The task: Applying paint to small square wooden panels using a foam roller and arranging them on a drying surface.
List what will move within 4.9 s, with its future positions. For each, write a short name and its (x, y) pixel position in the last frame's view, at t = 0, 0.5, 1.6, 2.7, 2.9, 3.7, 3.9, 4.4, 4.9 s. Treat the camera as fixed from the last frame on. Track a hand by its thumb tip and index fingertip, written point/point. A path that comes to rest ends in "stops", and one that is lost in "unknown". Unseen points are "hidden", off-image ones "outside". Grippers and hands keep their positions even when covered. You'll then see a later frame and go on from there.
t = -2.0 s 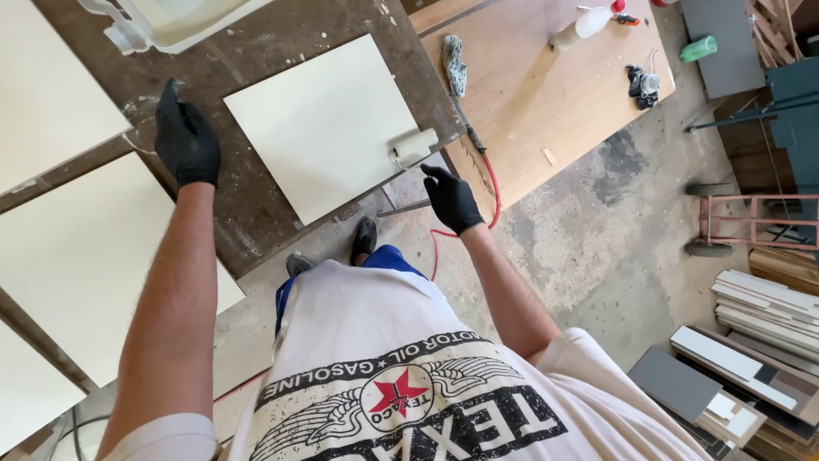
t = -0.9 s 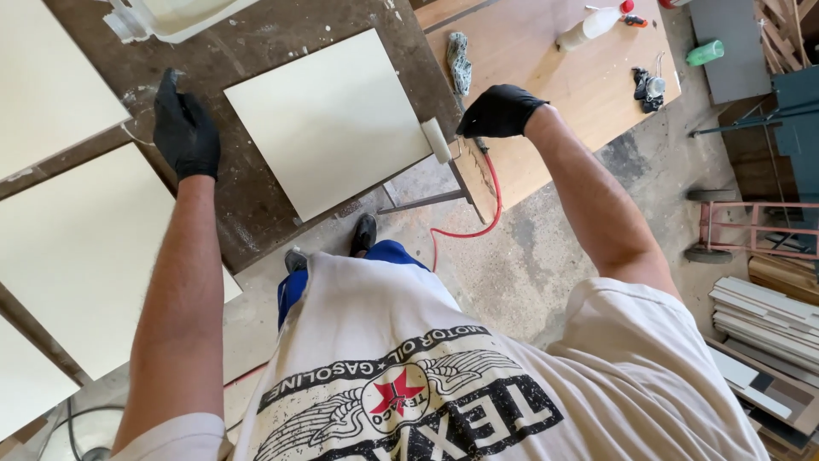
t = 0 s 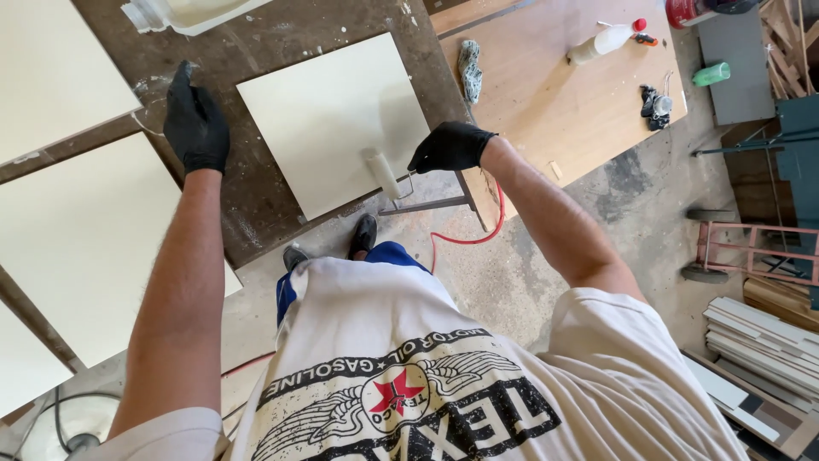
small foam paint roller: (384, 177) (320, 206) (410, 136) (304, 162) (341, 143) (283, 134) (384, 94) (305, 94) (391, 56)
right hand: (416, 170)/(408, 166) (354, 197)/(350, 199) (441, 122)/(431, 130) (329, 150)/(322, 154) (363, 135)/(361, 136) (314, 123)/(307, 127) (411, 84)/(406, 84) (334, 84)/(329, 85) (426, 35)/(418, 43)

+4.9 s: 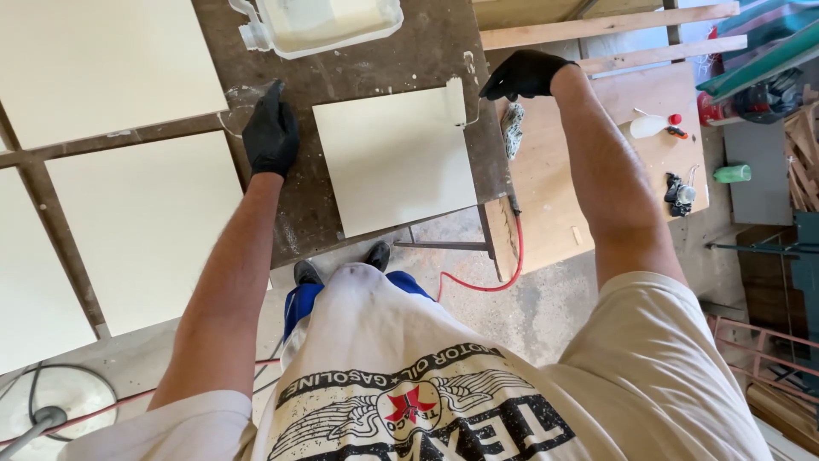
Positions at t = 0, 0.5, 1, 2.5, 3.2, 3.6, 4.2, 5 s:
small foam paint roller: (457, 104) (411, 101) (448, 96) (442, 92) (370, 222) (337, 152) (387, 238) (467, 196)
right hand: (493, 92)/(484, 98) (431, 95)/(442, 97) (464, 89)/(487, 96) (451, 124)/(451, 105) (399, 261)/(388, 238) (352, 186)/(347, 168) (419, 272)/(409, 255) (501, 195)/(494, 192)

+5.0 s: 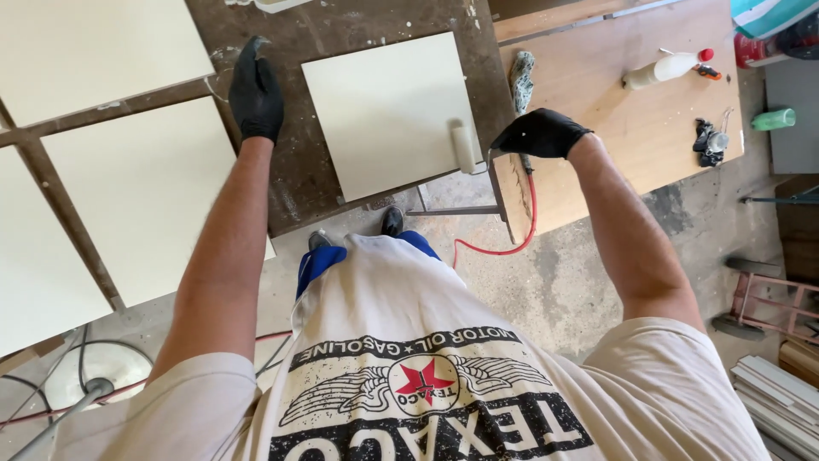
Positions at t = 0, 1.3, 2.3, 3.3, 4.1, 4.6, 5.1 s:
small foam paint roller: (465, 151) (337, 137) (372, 171) (394, 175) (389, 88) (425, 167) (410, 118)
right hand: (500, 147)/(493, 144) (355, 179)/(348, 158) (390, 215)/(384, 193) (406, 220)/(403, 199) (403, 127)/(398, 110) (439, 205)/(436, 186) (426, 156)/(420, 139)

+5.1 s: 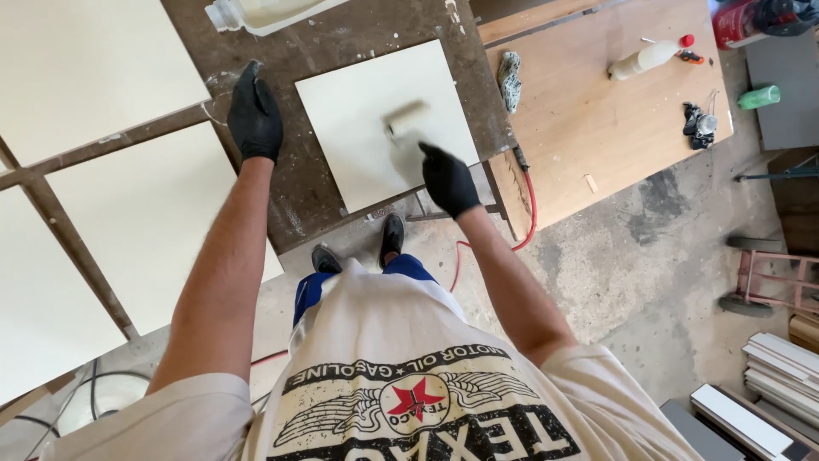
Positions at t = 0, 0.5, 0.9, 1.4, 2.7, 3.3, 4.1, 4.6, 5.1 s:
small foam paint roller: (408, 123) (427, 138) (410, 98) (439, 144) (449, 104) (498, 56) (614, 82) (587, 57) (390, 77)
white square wooden panel: (388, 125) (388, 125) (388, 125) (388, 125) (388, 125) (388, 125) (420, 114) (353, 181) (294, 340)
left hand: (258, 81)/(254, 64) (255, 79)/(250, 60) (257, 79)/(250, 59) (259, 81)/(252, 61) (260, 83)/(257, 66) (301, 140)/(310, 149) (303, 128)/(313, 115) (206, 274)/(205, 234) outside
right hand: (427, 159)/(420, 143) (442, 176)/(438, 155) (426, 134)/(423, 114) (454, 184)/(448, 165) (468, 138)/(461, 123) (489, 94)/(477, 83) (570, 129)/(547, 99) (523, 129)/(505, 92) (396, 177)/(359, 158)

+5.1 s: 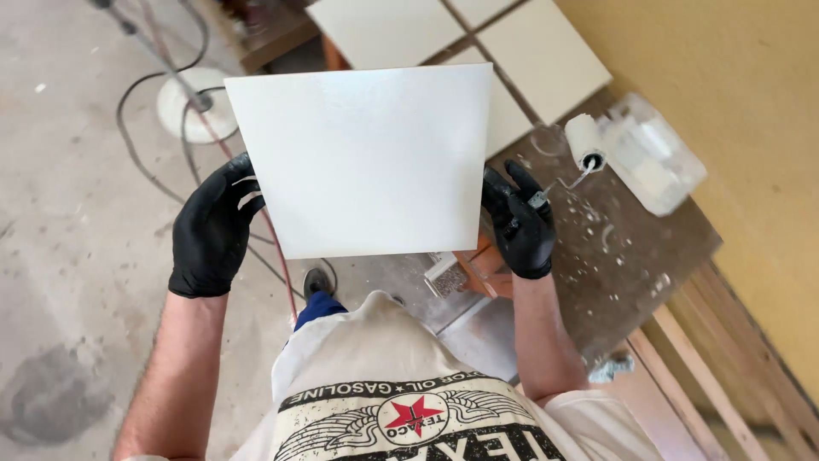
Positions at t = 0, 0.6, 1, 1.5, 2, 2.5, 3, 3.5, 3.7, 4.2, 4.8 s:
small foam paint roller: (585, 146) (505, 109) (440, 49) outside outside outside outside outside outside outside outside
white square wooden panel: (369, 161) (313, 152) (269, 124) (247, 63) outside outside outside outside outside outside outside
left hand: (219, 182)/(245, 159) (170, 190)/(195, 165) (132, 177)/(156, 152) (119, 95)/(143, 80) (136, 11)/(163, 9) outside outside outside outside outside outside
right hand: (513, 195)/(511, 164) (453, 170)/(447, 138) (406, 112)/(396, 86) (359, 42)/(347, 21) outside outside outside outside outside outside outside

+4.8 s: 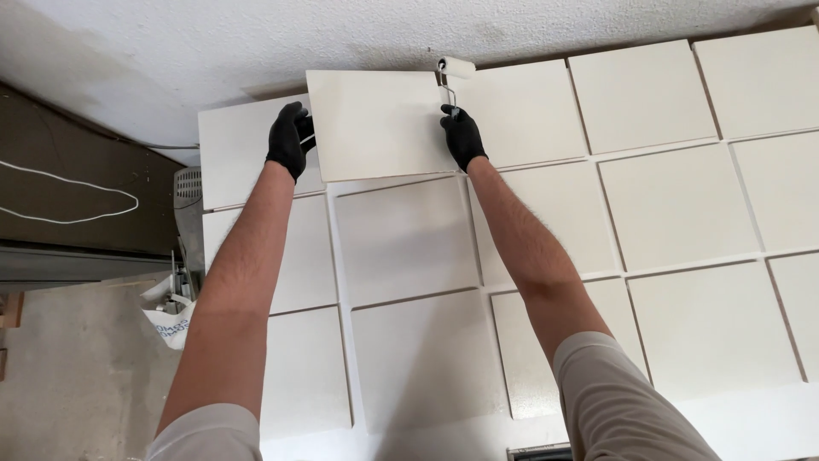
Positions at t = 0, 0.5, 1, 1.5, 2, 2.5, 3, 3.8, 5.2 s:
small foam paint roller: (454, 72) (445, 68) (478, 100) (508, 234) (483, 213) (478, 196) (486, 225) outside outside
white square wooden panel: (407, 241) (407, 241) (407, 241) (407, 241) (407, 241) (410, 232) (394, 264) outside outside
left hand: (299, 103)/(308, 111) (314, 97)/(321, 109) (319, 101)/(326, 117) (320, 92)/(325, 104) (333, 139)/(336, 147) (368, 246)/(352, 248) (314, 283)/(326, 271) outside outside
right hand: (443, 117)/(445, 104) (445, 111)/(447, 98) (464, 147)/(467, 132) (498, 266)/(491, 257) (473, 249)/(478, 233) (472, 237)/(472, 224) (469, 273)/(473, 261) outside outside

